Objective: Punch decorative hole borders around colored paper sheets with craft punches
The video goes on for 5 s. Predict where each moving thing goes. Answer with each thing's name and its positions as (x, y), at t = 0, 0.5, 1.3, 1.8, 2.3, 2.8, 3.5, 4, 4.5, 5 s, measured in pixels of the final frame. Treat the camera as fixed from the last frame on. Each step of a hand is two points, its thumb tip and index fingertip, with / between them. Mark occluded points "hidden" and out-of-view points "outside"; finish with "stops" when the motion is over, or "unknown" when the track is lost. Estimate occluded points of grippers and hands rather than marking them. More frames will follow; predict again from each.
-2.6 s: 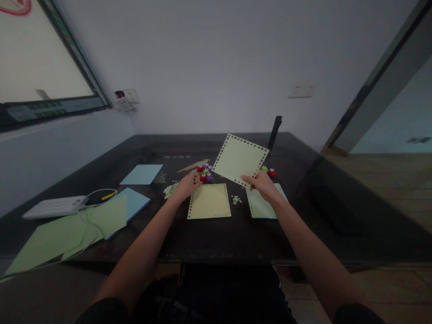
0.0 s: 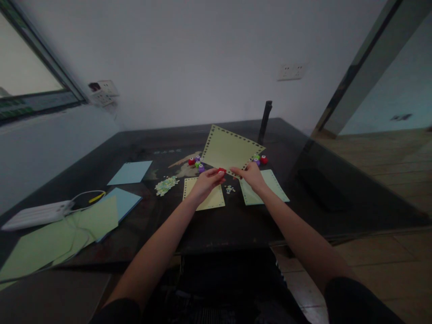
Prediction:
red craft punch: (221, 173) (222, 172) (222, 172) (222, 172) (221, 171) (221, 172) (221, 172) (222, 172) (225, 174) (229, 178)
left hand: (224, 174)/(224, 172) (224, 172)/(224, 174) (225, 173)/(225, 173) (224, 172)/(223, 176) (224, 173)/(223, 176) (224, 172)/(224, 176) (224, 172)/(224, 176) (225, 172)/(225, 176) (226, 174)/(228, 177) (233, 180)/(233, 177)
right hand: (230, 169)/(231, 169) (229, 171)/(229, 169) (228, 173)/(229, 169) (228, 173)/(228, 169) (228, 173)/(228, 169) (228, 173)/(228, 169) (229, 173)/(229, 170) (229, 172)/(230, 171) (232, 170)/(232, 165) (235, 166)/(236, 160)

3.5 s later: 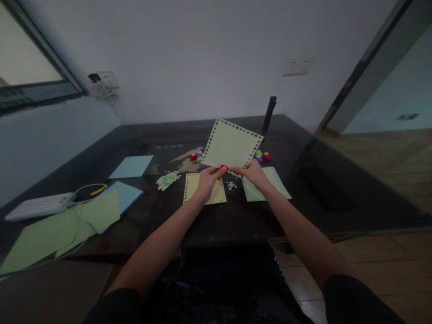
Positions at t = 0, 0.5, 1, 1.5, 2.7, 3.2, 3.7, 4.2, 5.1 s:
light green paper sheet with punched border: (232, 147) (232, 147) (233, 149) (239, 145) (240, 145) (240, 144) (276, 130) (290, 148) (287, 151)
red craft punch: (223, 168) (224, 168) (227, 170) (232, 175) (228, 181) (229, 180) (228, 173) (237, 164) (247, 155)
left hand: (226, 168)/(226, 172) (228, 168)/(227, 173) (229, 170)/(230, 174) (235, 177)/(235, 173) (222, 186)/(234, 181) (228, 186)/(235, 177) (232, 177)/(233, 171) (244, 166)/(242, 167) (248, 160)/(244, 160)
right hand: (231, 169)/(232, 166) (232, 169)/(232, 167) (234, 166)/(234, 161) (238, 162)/(238, 156) (239, 162)/(239, 156) (240, 159)/(239, 156) (272, 148)/(274, 140) (293, 162)/(293, 157) (293, 163)/(293, 157)

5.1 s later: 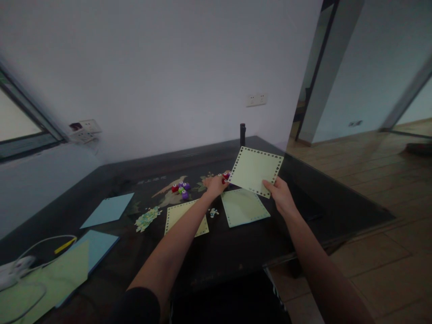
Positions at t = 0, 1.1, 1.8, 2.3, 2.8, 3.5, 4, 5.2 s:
light green paper sheet with punched border: (256, 171) (242, 198) (244, 204) stops
left hand: (228, 183)/(225, 183) (226, 207)/(223, 193) (228, 212)/(230, 211) (227, 212)/(231, 209) (226, 211)/(230, 208) (225, 209)/(229, 207) (227, 211)/(230, 209) (229, 213)/(231, 210)
right hand: (262, 181)/(263, 176) (256, 195)/(255, 189) (259, 200)/(259, 198) (258, 199)/(260, 197) (257, 199)/(260, 196) (255, 198)/(259, 195) (255, 199)/(259, 196) (257, 196)/(260, 193)

